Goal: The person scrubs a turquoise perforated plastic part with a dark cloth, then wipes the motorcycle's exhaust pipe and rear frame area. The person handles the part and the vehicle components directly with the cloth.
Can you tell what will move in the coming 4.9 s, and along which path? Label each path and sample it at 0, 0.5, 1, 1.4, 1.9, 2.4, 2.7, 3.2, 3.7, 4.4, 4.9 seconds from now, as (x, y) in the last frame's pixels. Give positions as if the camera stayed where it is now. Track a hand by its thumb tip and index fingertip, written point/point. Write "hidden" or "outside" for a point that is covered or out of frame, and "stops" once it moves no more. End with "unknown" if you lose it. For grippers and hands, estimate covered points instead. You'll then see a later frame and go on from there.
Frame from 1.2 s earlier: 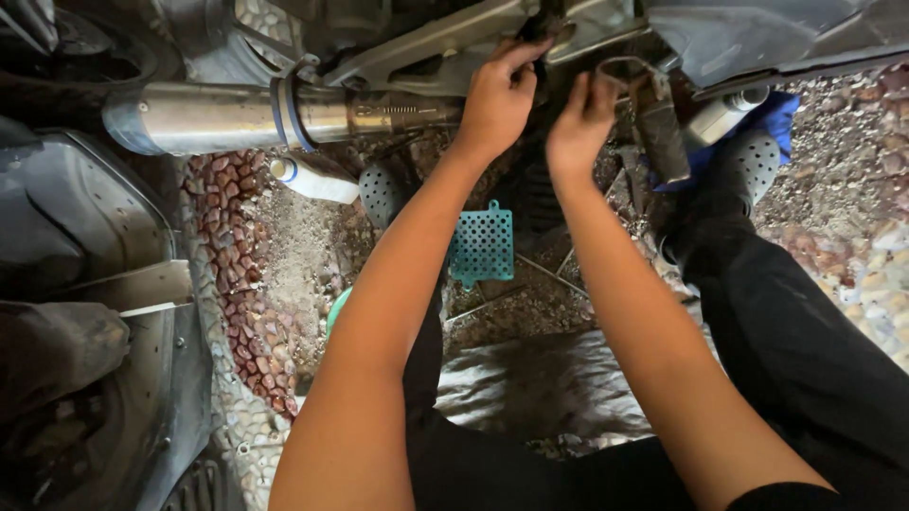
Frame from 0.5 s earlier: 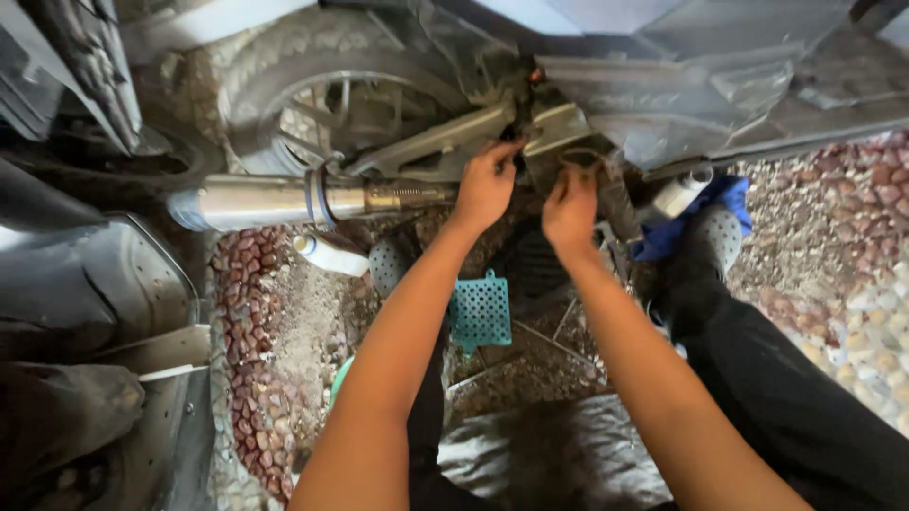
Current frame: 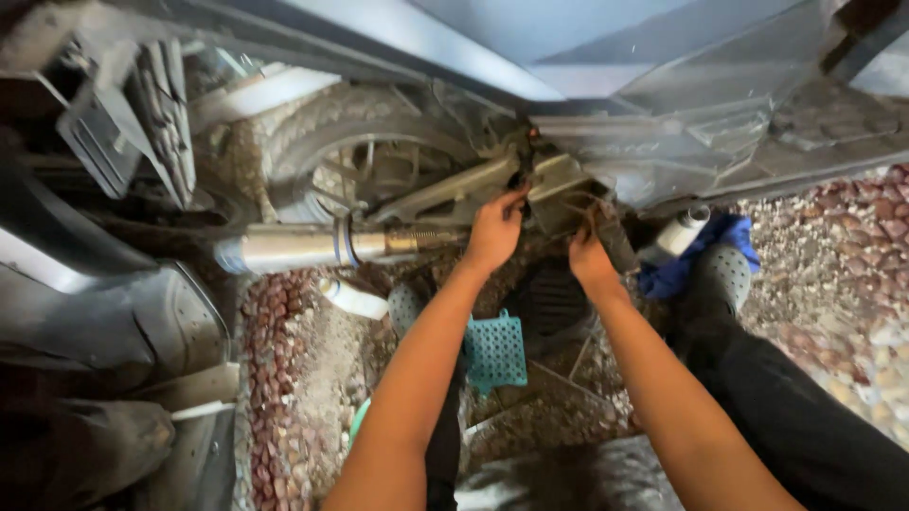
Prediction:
right hand: (581, 225)/(591, 204) (589, 239)/(599, 215) (601, 250)/(604, 226) (594, 233)/(597, 212) (598, 230)/(607, 210) (555, 243)/(559, 231) (579, 261)/(572, 248) (597, 263)/(591, 243) (602, 269)/(614, 227) (564, 227)/(560, 200) (575, 224)/(589, 213)

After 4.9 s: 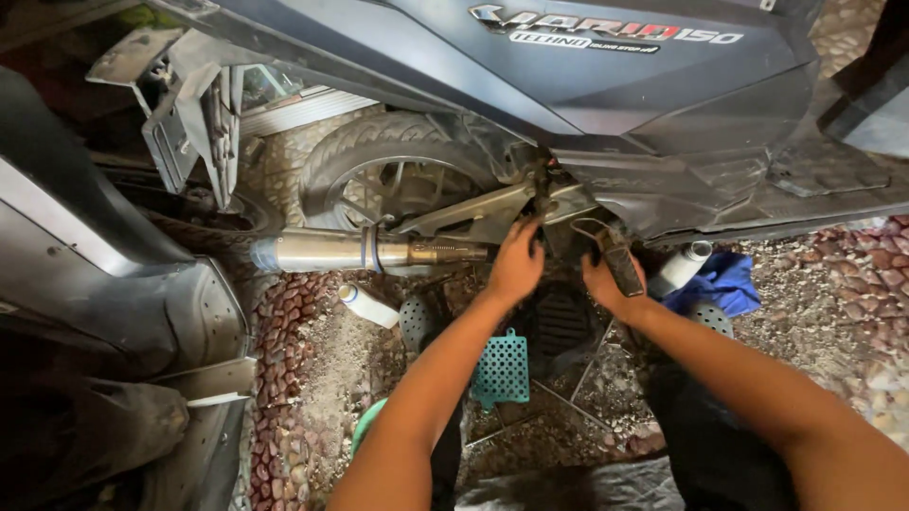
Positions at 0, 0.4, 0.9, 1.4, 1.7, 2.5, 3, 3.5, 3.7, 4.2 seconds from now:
dark cloth: (564, 251) (565, 263) (566, 249) (566, 235) (560, 238) (564, 239) (565, 236) (566, 238) (563, 223) (564, 225)
left hand: (539, 245)/(544, 216) (556, 260)/(557, 253) (536, 207)/(535, 198) (561, 198)/(550, 196) (553, 203)/(545, 205) (552, 201)/(547, 207) (544, 208)/(549, 191) (558, 212)/(550, 203) (563, 201)/(548, 198) (562, 211)/(545, 199)
right hand: (585, 253)/(598, 244) (580, 276)/(585, 259) (590, 254)/(593, 249) (576, 248)/(582, 238) (575, 253)/(578, 246) (583, 258)/(577, 253) (581, 261)/(576, 259) (581, 263)/(577, 262) (580, 264)/(577, 259) (574, 264)/(569, 261)

